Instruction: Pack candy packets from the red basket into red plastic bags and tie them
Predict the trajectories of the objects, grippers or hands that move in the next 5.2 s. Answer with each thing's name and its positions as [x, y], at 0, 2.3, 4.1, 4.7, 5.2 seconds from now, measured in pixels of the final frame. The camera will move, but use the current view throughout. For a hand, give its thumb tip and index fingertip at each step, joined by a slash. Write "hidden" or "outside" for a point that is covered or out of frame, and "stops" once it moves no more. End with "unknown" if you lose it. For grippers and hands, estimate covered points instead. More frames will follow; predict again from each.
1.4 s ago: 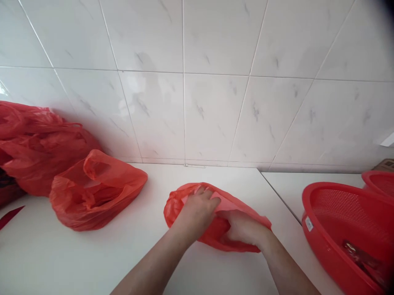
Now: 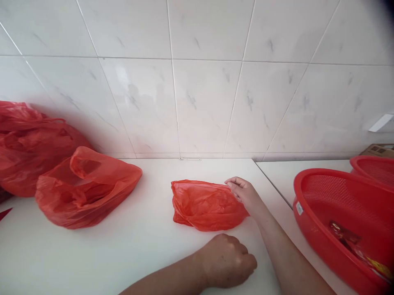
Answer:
small red plastic bag: [208, 206] [221, 205] stops
handful of candy packets: [356, 247] [356, 204] [220, 202] stops
small candy packet: hidden [379, 266] hidden hidden [309, 193]
left hand: [249, 266]/[240, 266] [230, 232]/[234, 241] [226, 237]/[232, 244] stops
right hand: [228, 183]/[226, 186] [340, 189]/[326, 175] unknown

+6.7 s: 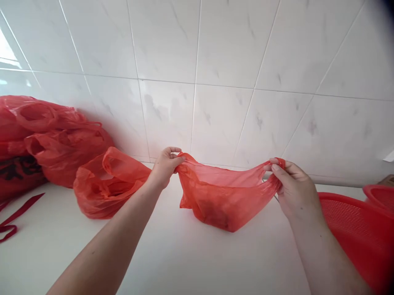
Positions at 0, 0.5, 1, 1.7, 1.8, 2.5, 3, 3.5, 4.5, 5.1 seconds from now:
small red plastic bag: [222, 197] [221, 197] [211, 195] [235, 193] [238, 192] [229, 201] [220, 213] [224, 216] [223, 232] [223, 244]
left hand: [187, 156]/[181, 151] [186, 150]/[184, 134] [179, 212]/[176, 201] [194, 204]/[188, 186] [202, 203]/[193, 182] [200, 206]/[199, 190] [213, 210]/[214, 197] [199, 198]/[206, 197] [203, 200]/[207, 209] [224, 217]/[219, 213]
right hand: [276, 164]/[276, 160] [276, 173]/[279, 159] [234, 216]/[226, 198] unknown

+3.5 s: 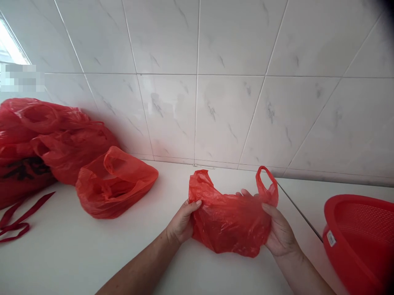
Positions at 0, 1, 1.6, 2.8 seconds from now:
small red plastic bag: [230, 221] [228, 239] [229, 254] [226, 251]
left hand: [202, 200]/[210, 199] [207, 203]/[211, 212] [230, 223]/[224, 218] [218, 209]/[219, 213]
right hand: [260, 200]/[246, 199] [243, 212]/[249, 229] [223, 214]/[224, 225] [226, 218]/[225, 218]

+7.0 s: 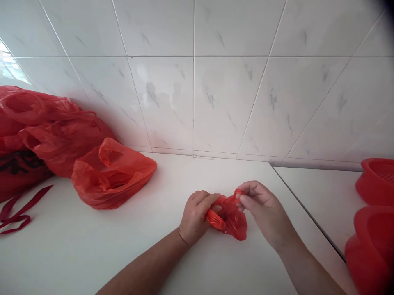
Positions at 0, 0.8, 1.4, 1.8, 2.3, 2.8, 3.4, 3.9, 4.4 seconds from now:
small red plastic bag: [228, 216] [224, 224] [219, 222] [224, 229] [230, 228] [226, 231] [225, 229] [227, 225] [231, 217]
left hand: [214, 205]/[221, 196] [214, 202]/[216, 206] [203, 185]/[206, 195] [222, 208]/[226, 210] [218, 208]/[223, 210] [218, 208]/[229, 208] [219, 211]/[220, 216] [218, 212]/[221, 218] [224, 226]/[232, 234]
right hand: [240, 196]/[238, 194] [223, 206]/[217, 206] [225, 209]/[212, 207] [221, 211]/[212, 211] [227, 204]/[228, 213] [223, 208]/[227, 210] [228, 210]/[223, 211] [228, 206]/[231, 209] [235, 201]/[237, 198]

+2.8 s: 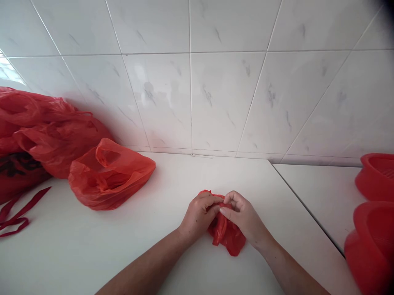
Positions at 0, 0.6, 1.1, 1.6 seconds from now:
small red plastic bag: [225, 229] [224, 228] [226, 223] [230, 215]
left hand: [217, 206]/[228, 206] [219, 210]/[219, 215] [217, 211]/[220, 217] [224, 224]/[232, 232]
right hand: [222, 207]/[226, 209] [227, 208]/[223, 210] [227, 204]/[230, 208] [234, 199]/[236, 196]

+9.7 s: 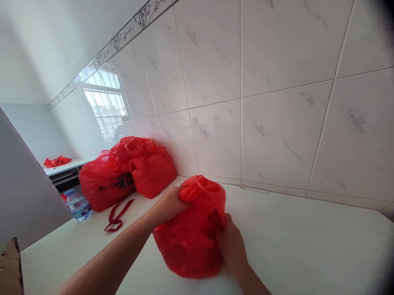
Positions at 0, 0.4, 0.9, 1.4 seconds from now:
red plastic bag of spare bags: [191, 232] [175, 244] [178, 226] [193, 197]
crumpled red plastic bag: hidden [192, 214] [159, 175] hidden
left hand: [194, 203]/[195, 202] [178, 220]/[182, 221] [152, 170]/[159, 176] unknown
right hand: [218, 226]/[217, 225] [214, 218]/[217, 202] [217, 212]/[214, 216] [208, 219]/[221, 198]

